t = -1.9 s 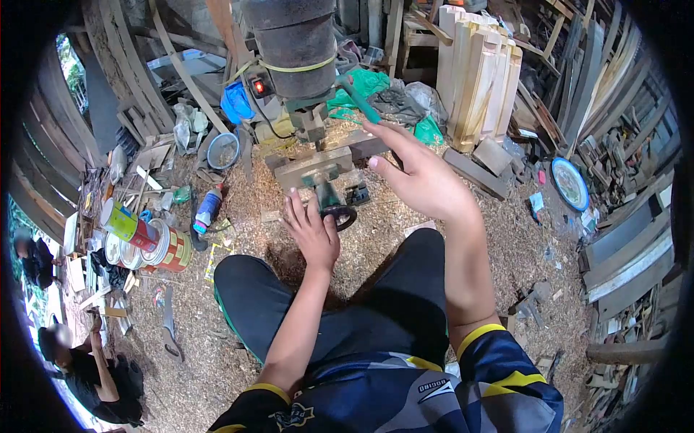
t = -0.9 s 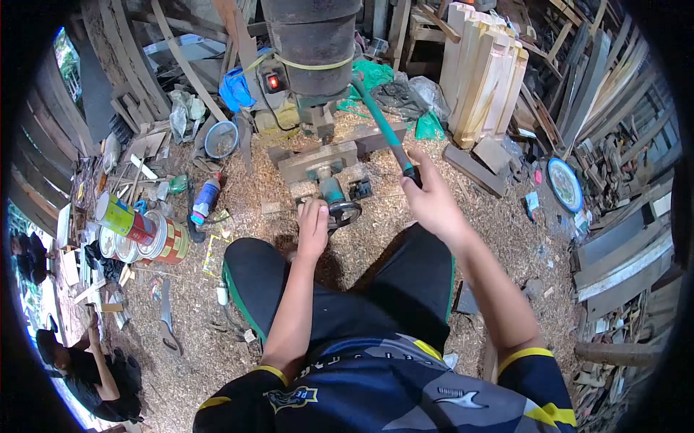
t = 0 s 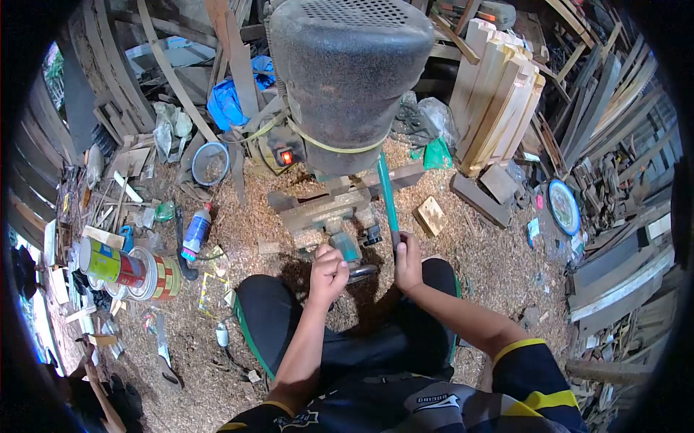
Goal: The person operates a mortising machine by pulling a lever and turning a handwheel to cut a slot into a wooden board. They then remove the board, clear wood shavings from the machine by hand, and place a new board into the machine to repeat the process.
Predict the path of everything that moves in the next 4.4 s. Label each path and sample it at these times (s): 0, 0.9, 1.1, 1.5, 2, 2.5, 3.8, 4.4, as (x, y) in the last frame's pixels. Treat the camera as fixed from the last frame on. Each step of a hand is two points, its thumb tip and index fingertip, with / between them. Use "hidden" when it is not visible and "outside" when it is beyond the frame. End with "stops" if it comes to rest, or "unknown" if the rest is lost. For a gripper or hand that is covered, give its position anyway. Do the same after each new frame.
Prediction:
green machine lever with black grip: (388, 204) (382, 195) (397, 202) (473, 233) (495, 234) (494, 229) (502, 240) (439, 221)
black metal handwheel: (357, 273) (362, 293) (360, 293) (359, 293) (362, 299) (363, 297) (363, 297) (361, 291)
left hand: (347, 262)/(341, 272) (337, 277)/(334, 268) (318, 279)/(320, 266) (298, 277)/(313, 259) (306, 287)/(296, 255) (290, 286)/(283, 257) (303, 288)/(290, 254) (327, 269)/(296, 241)
right hand: (399, 242)/(399, 236) (381, 244)/(392, 233) (402, 263)/(421, 236) (474, 274)/(475, 203) (505, 259)/(478, 192) (512, 249)/(484, 190) (504, 267)/(465, 229) (439, 287)/(438, 247)

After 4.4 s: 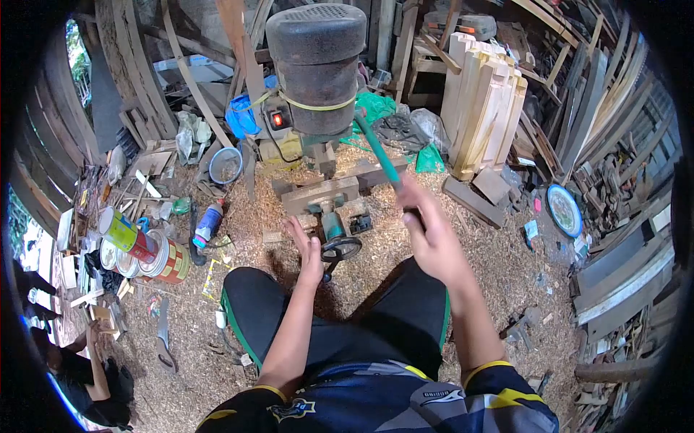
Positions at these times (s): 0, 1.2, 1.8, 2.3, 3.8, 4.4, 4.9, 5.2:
green machine lever with black grip: (387, 166) (367, 184) (370, 183) (410, 156) (417, 160) (391, 164) (384, 169) (374, 187)
left hand: (314, 235)/(291, 216) (320, 228)/(300, 204) (319, 230)/(297, 207) (324, 244)/(302, 220) (314, 251)/(292, 226) (315, 230)/(314, 229) (310, 230)/(318, 237) (304, 227)/(312, 234)
right hand: (395, 224)/(390, 188) (367, 225)/(375, 209) (375, 237)/(385, 214) (444, 177)/(421, 188) (478, 145)/(426, 183) (396, 202)/(405, 197) (391, 189)/(401, 193) (382, 219)/(391, 208)

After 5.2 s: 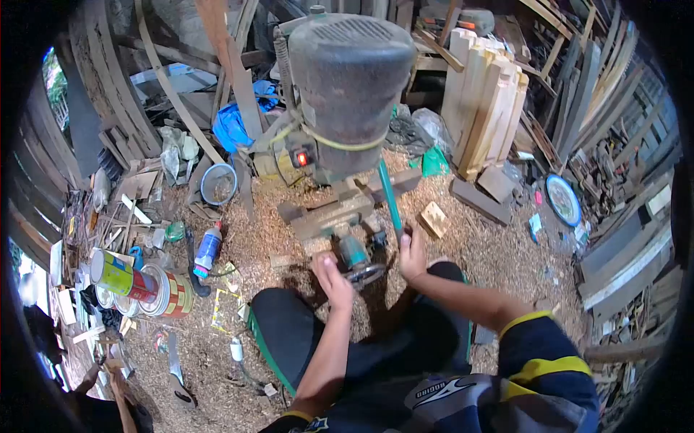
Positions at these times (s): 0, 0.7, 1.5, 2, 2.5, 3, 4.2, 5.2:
green machine lever with black grip: (391, 202) (385, 196) (468, 186) (475, 188) (473, 191) (473, 190) (415, 196) (380, 198)
black metal handwheel: (364, 275) (364, 275) (380, 292) (374, 286) (367, 280) (369, 283) (368, 272) (369, 271)
left hand: (327, 259)/(335, 263) (330, 260)/(331, 261) (364, 294)/(345, 274) (353, 285)/(335, 264) (342, 283)/(320, 265) (346, 286)/(325, 267) (364, 265)/(358, 273) (365, 265)/(355, 273)
right hand: (404, 237)/(411, 223) (389, 237)/(396, 232) (462, 222)/(454, 160) (469, 214)/(464, 156) (467, 213)/(461, 160) (467, 217)/(461, 162) (432, 256)/(440, 237) (383, 239)/(390, 228)

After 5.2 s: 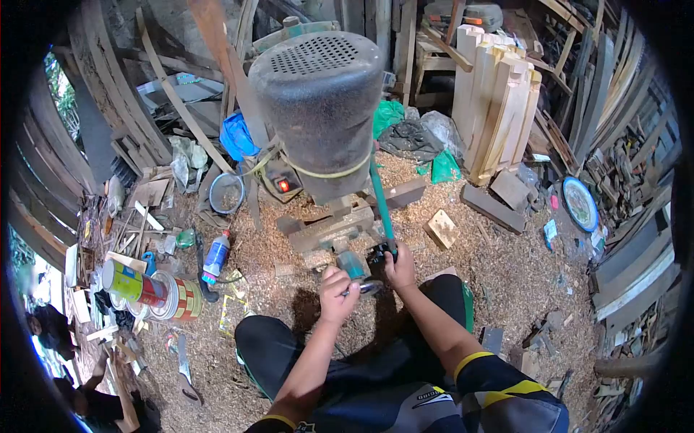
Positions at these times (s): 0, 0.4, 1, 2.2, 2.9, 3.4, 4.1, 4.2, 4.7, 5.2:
green machine lever with black grip: (383, 209) (404, 204) (418, 94) (421, 81) (440, 145) (434, 128) (419, 202) (412, 212) (420, 214) (404, 220)
left hand: (359, 282)/(350, 290) (357, 282)/(352, 288) (357, 282)/(352, 289) (345, 283)/(342, 278) (348, 277)/(346, 288) (347, 279)/(346, 288) (350, 278)/(347, 288) (347, 273)/(345, 284) (348, 277)/(346, 288) (350, 282)/(348, 287)
right hand: (385, 252)/(393, 241) (438, 294)/(439, 243) (613, 22)/(563, 80) outside (629, 209)/(554, 207) (621, 125)/(561, 167) (518, 347)/(471, 324) (494, 346)/(448, 322) (424, 280)/(427, 274) (411, 252)/(408, 254)

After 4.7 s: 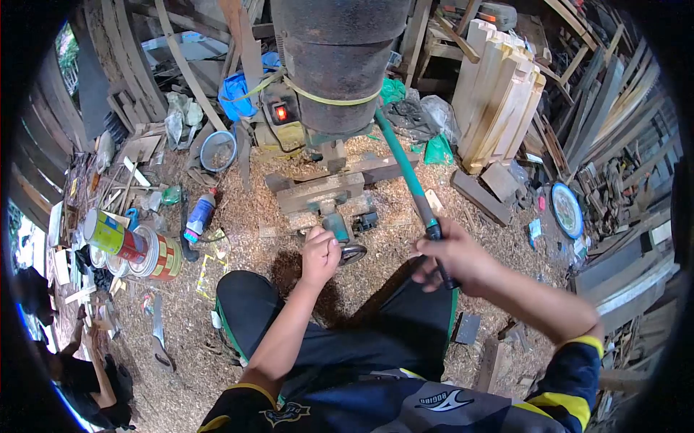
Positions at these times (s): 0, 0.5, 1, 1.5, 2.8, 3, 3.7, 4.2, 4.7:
green machine lever with black grip: (413, 184) (391, 192) (378, 186) (366, 171) (405, 55) (387, 79) stops
right hand: (415, 240)/(418, 237) (399, 222)/(395, 226) (386, 210)/(384, 207) (383, 211)/(380, 212) (494, 16)/(438, 9) (452, 122)/(436, 107) (365, 222)/(373, 219) (371, 219)/(368, 217) (371, 224)/(371, 225)

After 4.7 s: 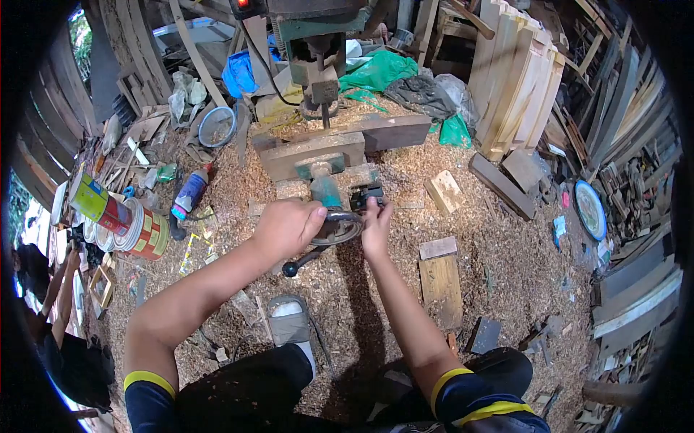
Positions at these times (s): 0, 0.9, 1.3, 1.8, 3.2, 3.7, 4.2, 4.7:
green machine lever with black grip: (377, 13) (377, 13) (377, 13) (377, 13) outside outside outside (408, 69)
left hand: (325, 210)/(314, 221) (324, 209)/(311, 220) (323, 209)/(310, 221) (323, 209)/(310, 221) (325, 212)/(315, 212) (336, 215)/(321, 219) (337, 221)/(320, 219) (337, 213)/(324, 218)
right hand: (373, 196)/(374, 201) (375, 195)/(368, 208) (378, 196)/(358, 212) (365, 197)/(370, 206) unknown

